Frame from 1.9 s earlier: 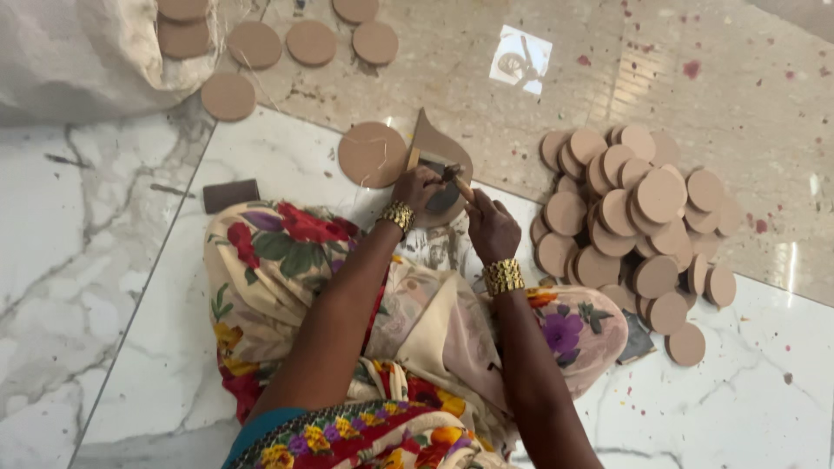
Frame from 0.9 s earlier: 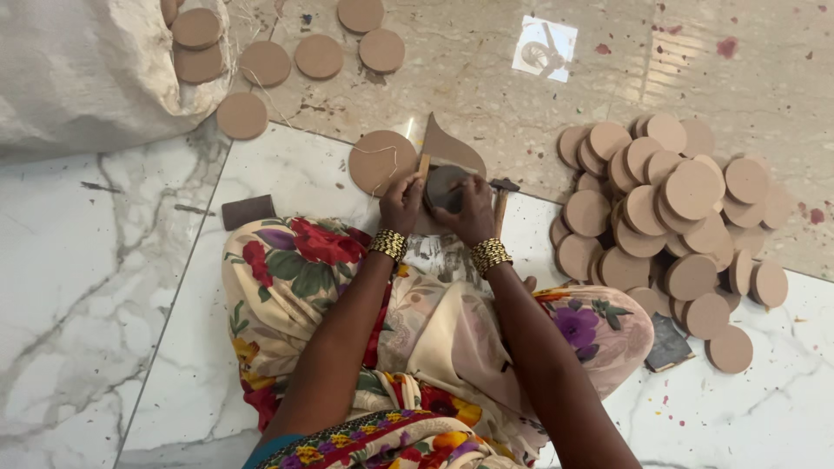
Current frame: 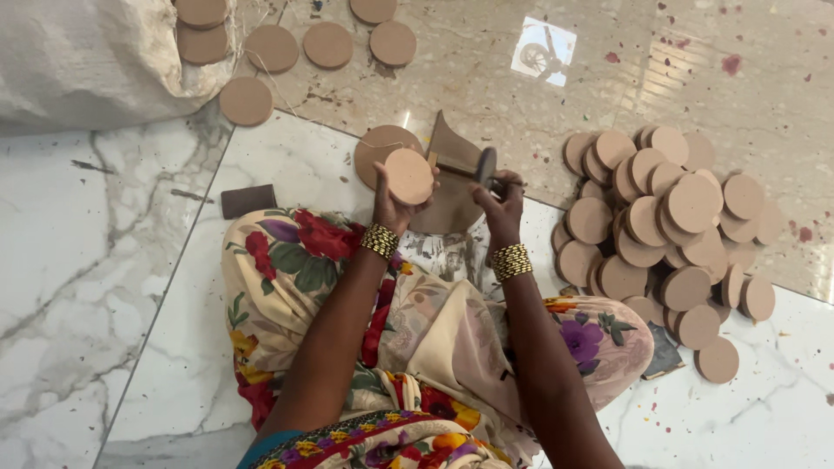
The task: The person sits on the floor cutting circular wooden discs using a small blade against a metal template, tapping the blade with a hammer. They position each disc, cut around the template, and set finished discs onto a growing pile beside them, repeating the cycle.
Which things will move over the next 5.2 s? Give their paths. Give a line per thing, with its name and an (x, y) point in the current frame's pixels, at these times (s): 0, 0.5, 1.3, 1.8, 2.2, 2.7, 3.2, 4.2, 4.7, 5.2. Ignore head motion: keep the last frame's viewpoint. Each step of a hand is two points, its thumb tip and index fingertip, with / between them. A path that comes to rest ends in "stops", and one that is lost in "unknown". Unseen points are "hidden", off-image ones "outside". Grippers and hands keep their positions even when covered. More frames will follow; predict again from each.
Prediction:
round black metal template: (485, 171) (474, 185) (456, 208) stops
tan wooden disc: (408, 176) (438, 206) (696, 214) stops
tan wooden disc: (201, 9) (201, 9) (201, 9) (201, 9) (201, 9) (201, 9) (201, 9) (198, 2) (252, 57) (367, 153)
tan wooden disc: (203, 43) (203, 43) (203, 43) (203, 43) (203, 43) (203, 43) (203, 43) (203, 48) (276, 81) (347, 115)
tan wooden disc: (245, 100) (245, 100) (245, 100) (245, 100) (245, 100) (245, 100) (245, 100) (273, 99) (274, 103) (305, 87)
tan wooden disc: (373, 7) (373, 7) (373, 7) (373, 7) (373, 7) (371, 4) (352, 48) (393, 102) stops
left hand: (371, 162)/(414, 150) (413, 175)/(450, 186) (420, 173)/(431, 181) (422, 159)/(426, 165) (349, 102)/(348, 93) (334, 97)/(340, 93) (301, 97)/(286, 98) (268, 114)/(258, 127) (265, 116)/(250, 126) (324, 121)/(309, 114)
right hand: (473, 189)/(493, 177) (455, 203)/(459, 191) (570, 186)/(578, 180) (467, 178)/(467, 174) (418, 125)/(424, 120) (359, 36)/outside (337, 81)/(342, 51) (206, 57)/outside (246, 93)/(242, 58) (374, 121)/(370, 96)

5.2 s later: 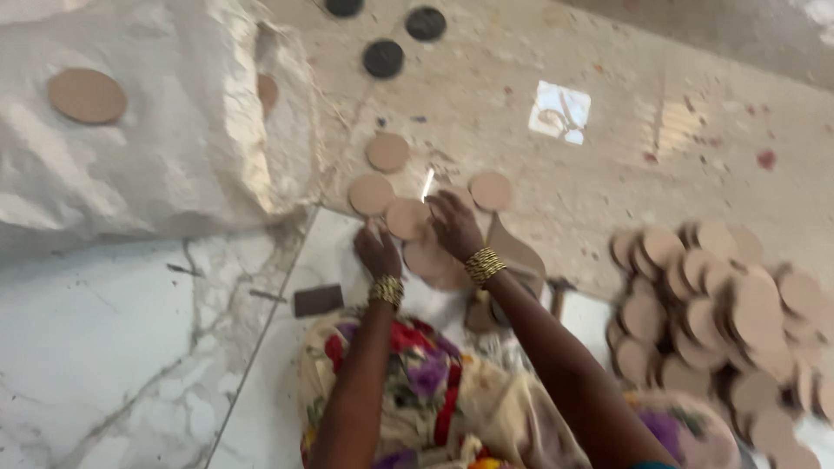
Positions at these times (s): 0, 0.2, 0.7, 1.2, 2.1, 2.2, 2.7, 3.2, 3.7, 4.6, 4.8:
round black metal template: (511, 305) (511, 305) (511, 305) (504, 300) (566, 270) (568, 274) (527, 283) (512, 292) (508, 290) (515, 301) (515, 301)
tan wooden disc: (425, 254) (425, 254) (425, 254) (427, 253) (499, 280) (507, 291) (501, 290) hidden hidden hidden hidden
left hand: (383, 219)/(368, 210) (394, 232)/(381, 221) (466, 279)/(462, 262) (429, 258)/(407, 245) (482, 272)/(474, 268) (490, 281)/(481, 268) (491, 298)/(482, 259) (486, 295)/(486, 268) (488, 294)/(487, 267) (503, 278)/(504, 268) (508, 277)/(505, 271)
right hand: (430, 219)/(427, 199) (518, 253)/(519, 235) (522, 310)/(533, 286) (492, 319)/(505, 288) (548, 274)/(566, 262) (549, 277)/(569, 264) (512, 296)/(529, 272) (515, 302)/(534, 267) (517, 293)/(530, 269) (514, 277)/(515, 272) (508, 282)/(510, 275)

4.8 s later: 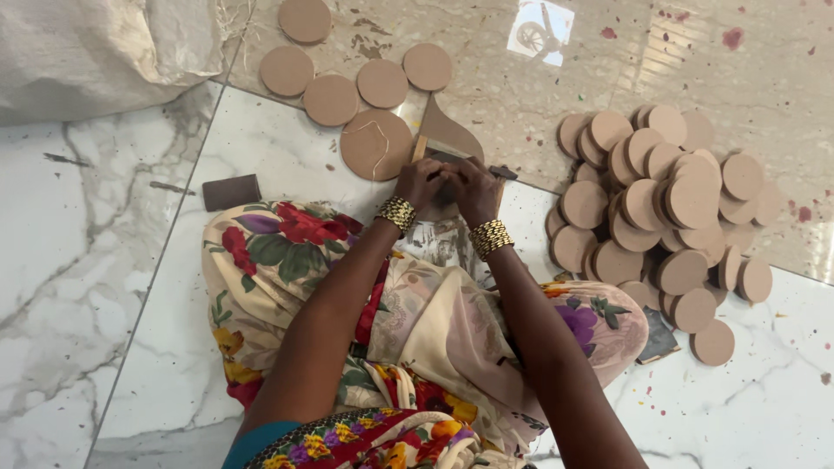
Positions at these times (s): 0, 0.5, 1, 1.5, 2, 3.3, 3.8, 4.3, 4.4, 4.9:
small hammer with wooden handle: (502, 186) (502, 186) (502, 186) (502, 186) (491, 213) (472, 181) (514, 171) (490, 167) (488, 168) (505, 182)
left hand: (450, 171)/(447, 166) (456, 174)/(449, 169) (459, 173)/(448, 168) (455, 175)/(453, 165) (457, 173)/(455, 167) (460, 172)/(454, 165) (459, 172)/(455, 165) (460, 172)/(455, 166) (460, 173)/(454, 166) (419, 160)/(417, 150)
right hand: (448, 174)/(450, 167) (449, 210)/(458, 159) (447, 210)/(459, 157) (457, 168)/(455, 162) (496, 172)/(506, 169) (478, 197)/(485, 178) (509, 193)/(526, 168) (492, 184)/(506, 158) (490, 185)/(505, 159) (482, 186)/(507, 159)

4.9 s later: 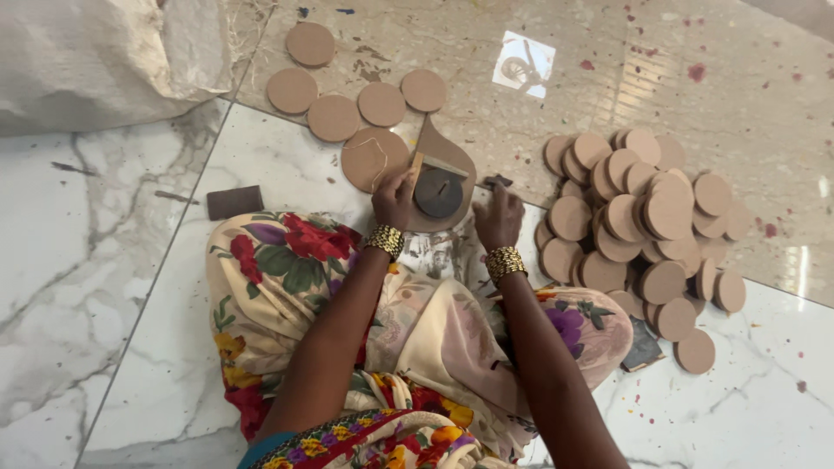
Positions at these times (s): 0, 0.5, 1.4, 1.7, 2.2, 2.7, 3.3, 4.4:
round black metal template: (438, 193) (436, 190) (428, 184) (455, 177) (463, 201) (470, 223) (470, 223) (464, 219)
tan wooden disc: hidden hidden (417, 178) (404, 188) (419, 206) (624, 174) (529, 174) (529, 174)
tan wooden disc: (334, 117) (334, 117) (334, 117) (334, 117) (334, 117) (334, 117) (333, 119) (412, 178)
left hand: (415, 175)/(413, 167) (415, 181)/(415, 173) (423, 189)/(420, 168) (386, 174)/(401, 171) (398, 177)/(426, 179) (359, 161)/(353, 160) (360, 131)/(305, 103) (430, 203)/(400, 154)
right hand: (474, 202)/(497, 176) (422, 213)/(445, 188) (426, 206)/(432, 191) (467, 183)/(459, 182) (438, 207)/(442, 189) (612, 186)/(601, 182) (497, 181)/(493, 177) (451, 247)/(478, 185)

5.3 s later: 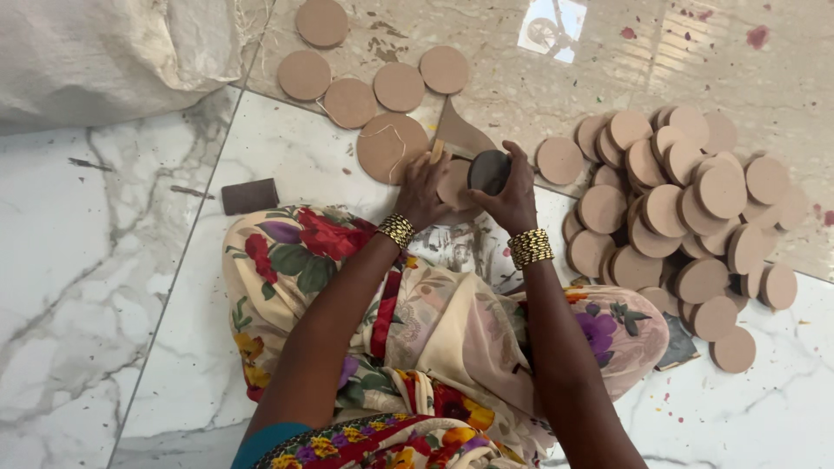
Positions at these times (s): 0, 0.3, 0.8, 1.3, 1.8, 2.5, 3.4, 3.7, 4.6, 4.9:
round black metal template: (490, 173) (467, 178) (461, 185) stops
left hand: (455, 208)/(445, 149) (440, 185)/(441, 149) (440, 182)/(442, 165) (452, 199)/(453, 163) (449, 197)/(452, 167) (450, 198)/(450, 167) (463, 177)/(465, 168) (409, 159)/(408, 149) (418, 195)/(416, 171) (421, 200)/(427, 167)
right hand: (471, 195)/(507, 142) (454, 204)/(481, 147) (472, 210)/(490, 163) (466, 206)/(480, 167) (457, 214)/(469, 165) (472, 176)/(470, 169) (475, 181)/(480, 154) (508, 174)/(513, 161) (456, 210)/(487, 159) (453, 207)/(484, 159)

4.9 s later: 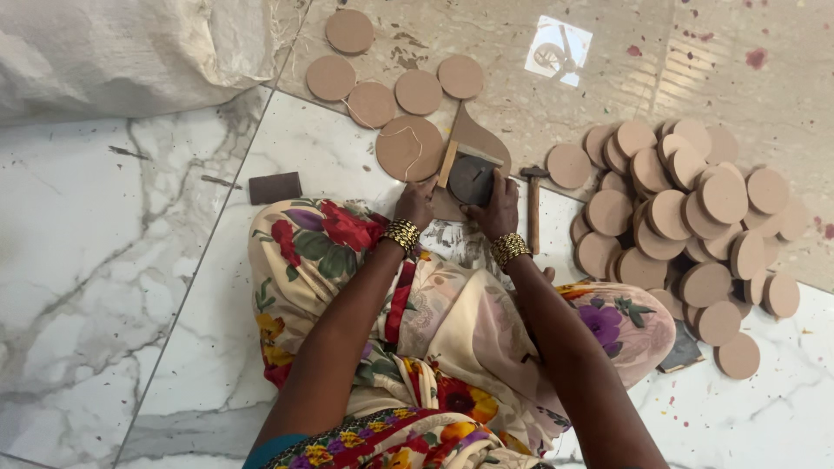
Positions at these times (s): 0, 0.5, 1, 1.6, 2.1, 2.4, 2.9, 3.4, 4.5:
right hand: (464, 209)/(496, 163) (462, 208)/(496, 166) (476, 200)/(508, 160) (547, 185)/(607, 196) (543, 194)/(595, 200) (536, 191)/(582, 185) (533, 192)/(577, 183) (532, 190)/(576, 182) (514, 192)/(553, 177)

